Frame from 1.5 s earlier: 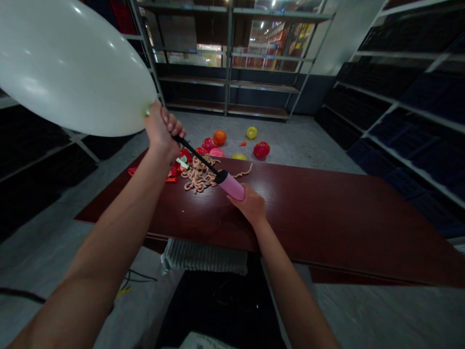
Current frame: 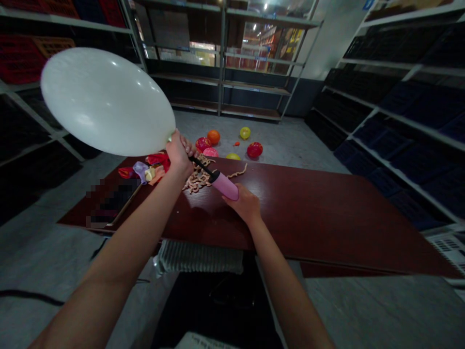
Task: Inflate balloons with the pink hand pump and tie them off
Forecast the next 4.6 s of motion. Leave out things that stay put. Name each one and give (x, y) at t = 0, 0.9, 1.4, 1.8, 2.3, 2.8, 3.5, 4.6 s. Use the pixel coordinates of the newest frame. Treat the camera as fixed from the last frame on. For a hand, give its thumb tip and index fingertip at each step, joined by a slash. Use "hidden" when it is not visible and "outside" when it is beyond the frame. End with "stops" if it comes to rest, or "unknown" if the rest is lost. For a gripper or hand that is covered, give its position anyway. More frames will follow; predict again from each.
white balloon: (108, 102) (181, 41) (151, 117) (102, 107) (82, 46) (209, 34) (144, 100) (175, 27)
pink hand pump: (222, 183) (241, 177) (226, 181) (221, 183) (224, 182) (242, 176) (225, 180) (238, 177)
left hand: (178, 128)/(181, 145) (233, 101)/(230, 125) (204, 138)/(206, 152) (180, 132)/(181, 148) (162, 91)/(167, 113) (242, 98)/(237, 121) (204, 133)/(203, 148) (226, 75)/(226, 101)
right hand: (224, 196)/(232, 187) (233, 189)/(241, 185) (227, 194)/(235, 187) (224, 197)/(232, 189) (223, 198)/(230, 187) (231, 190)/(239, 186) (224, 197)/(230, 184) (229, 193)/(235, 186)

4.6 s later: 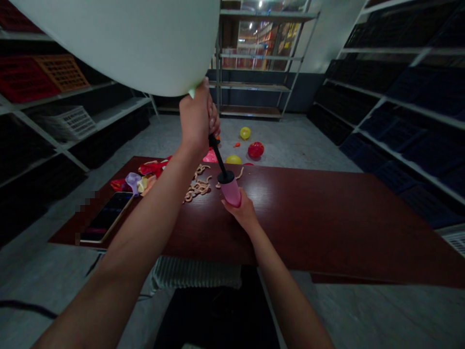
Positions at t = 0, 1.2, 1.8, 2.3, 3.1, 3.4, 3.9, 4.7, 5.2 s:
white balloon: (134, 34) (114, 129) (9, 49) (132, 37) (83, 128) (42, 97) (113, 51) (93, 144) (38, 106)
pink hand pump: (229, 186) (214, 193) (216, 191) (233, 187) (214, 191) (212, 192) (225, 189) (211, 195) (208, 195)
left hand: (204, 80)/(205, 109) (178, 144)/(181, 161) (143, 87)/(147, 115) (218, 110)/(219, 135) (163, 141)/(166, 155) (134, 116)/(139, 136) (205, 129)/(204, 152) (172, 152)/(172, 167) (136, 127)/(136, 146)
right hand: (223, 201)/(230, 193) (220, 208)/(224, 192) (220, 205)/(227, 190) (229, 198)/(237, 189) (220, 204)/(226, 191) (219, 205)/(225, 191) (225, 202)/(234, 190) (217, 207)/(223, 193) (215, 208)/(221, 193)

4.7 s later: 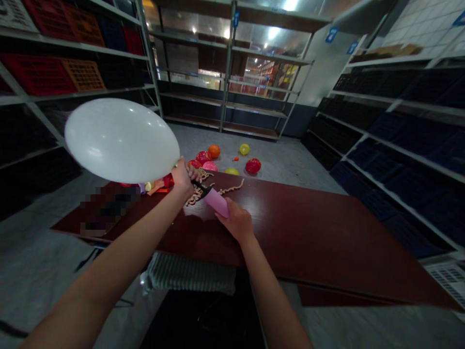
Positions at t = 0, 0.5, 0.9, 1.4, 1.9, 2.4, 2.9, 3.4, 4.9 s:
white balloon: (122, 141) (94, 106) (134, 78) (151, 135) (112, 137) (92, 98) (182, 102) (138, 122) (183, 99)
pink hand pump: (214, 200) (212, 199) (225, 195) (221, 195) (214, 199) (217, 197) (232, 193) (218, 195) (230, 192)
left hand: (184, 157)/(184, 169) (160, 132)/(159, 147) (201, 126)/(201, 146) (201, 157)/(201, 169) (177, 154)/(177, 165) (166, 127)/(167, 141) (222, 139)/(221, 159) (196, 155)/(197, 165) (223, 146)/(221, 162)
right hand: (218, 212)/(224, 199) (216, 212)/(222, 198) (224, 209)/(232, 198) (223, 209)/(230, 197) (219, 212)/(225, 199) (220, 210)/(227, 199) (228, 205)/(236, 197) (221, 209)/(227, 197) (227, 206)/(235, 197)

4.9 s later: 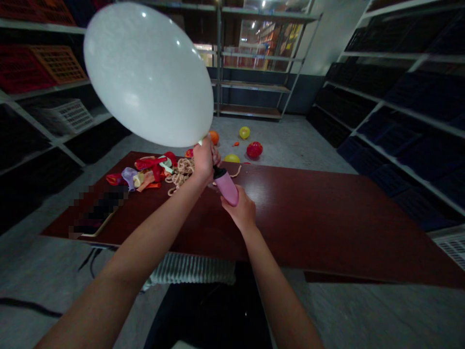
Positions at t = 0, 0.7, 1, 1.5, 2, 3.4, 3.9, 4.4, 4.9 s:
white balloon: (149, 75) (77, 130) (20, 110) (0, 25) (111, 76) (33, 45) (98, 109) (51, 134) (49, 90)
pink hand pump: (225, 183) (206, 190) (203, 191) (214, 186) (216, 186) (211, 188) (209, 190) (203, 193) (211, 188)
left hand: (211, 132)/(209, 151) (159, 144)/(155, 154) (127, 129)/(126, 142) (159, 103)/(165, 124) (195, 136)/(195, 155) (162, 115)/(165, 136) (182, 151)/(180, 164) (149, 147)/(146, 158) (147, 122)/(149, 137)
right hand: (222, 198)/(232, 188) (215, 204)/(218, 189) (211, 204)/(214, 188) (218, 199)/(225, 186) (218, 200)/(225, 186) (216, 204)/(221, 188) (216, 205)/(220, 189) (211, 207)/(215, 191) (217, 202)/(222, 188)

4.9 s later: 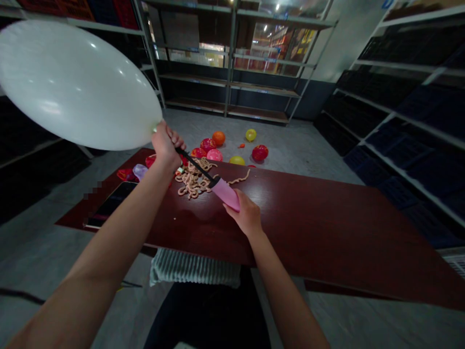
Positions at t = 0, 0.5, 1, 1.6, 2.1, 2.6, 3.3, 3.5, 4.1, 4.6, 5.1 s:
white balloon: (78, 85) (129, 104) (151, 128) (127, 139) (201, 130) (233, 134) (216, 140) (221, 140) (262, 139) (255, 140) (254, 139)
pink hand pump: (222, 189) (225, 191) (224, 197) (244, 214) (234, 209) stops
short beige cord: (240, 179) (240, 179) (240, 179) (240, 179) (240, 179) (240, 179) (240, 179) (240, 179) (240, 179) (230, 177) (216, 180)
left hand: (164, 121)/(167, 135) (203, 151)/(204, 166) (203, 165)/(203, 176) (195, 153)/(192, 169) unknown
right hand: (226, 204)/(232, 190) (229, 203)/(237, 189) (215, 198)/(218, 186) (227, 211)/(229, 203) (214, 187)/(199, 175) (221, 180)/(214, 172) (224, 178)/(220, 180) (225, 177)/(221, 180) (246, 163)/(241, 163) (242, 166)/(238, 166) (240, 167)/(235, 168)

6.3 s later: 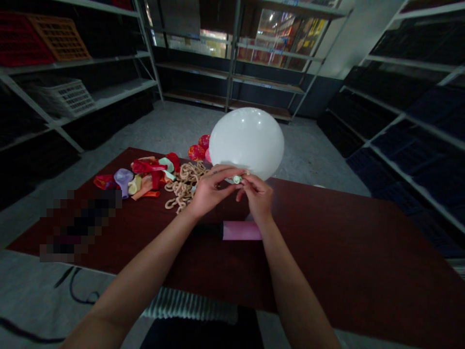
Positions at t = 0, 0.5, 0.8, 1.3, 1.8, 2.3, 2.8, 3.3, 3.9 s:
white balloon: (246, 143) (227, 144) (237, 148) (236, 149) (239, 148) (247, 148) (219, 132) (232, 147) (242, 140)
short beige cord: (231, 181) (240, 181) (240, 177) (245, 177) (227, 177) (233, 197) (255, 195) (242, 188) (246, 197)
left hand: (239, 184)/(244, 171) (234, 185)/(245, 180) (231, 183)/(242, 181) (234, 179)/(240, 179) (227, 165)/(225, 165) (227, 166)/(226, 165) (243, 200)/(256, 197) (228, 166)/(230, 176) (237, 185)/(240, 182)
right hand: (241, 180)/(239, 179) (236, 182)/(231, 184) (246, 180)/(229, 168) (259, 175)/(253, 181) (223, 188)/(220, 188) (233, 185)/(231, 191) (258, 176)/(259, 185) (246, 181)/(249, 189) (243, 182)/(246, 192)

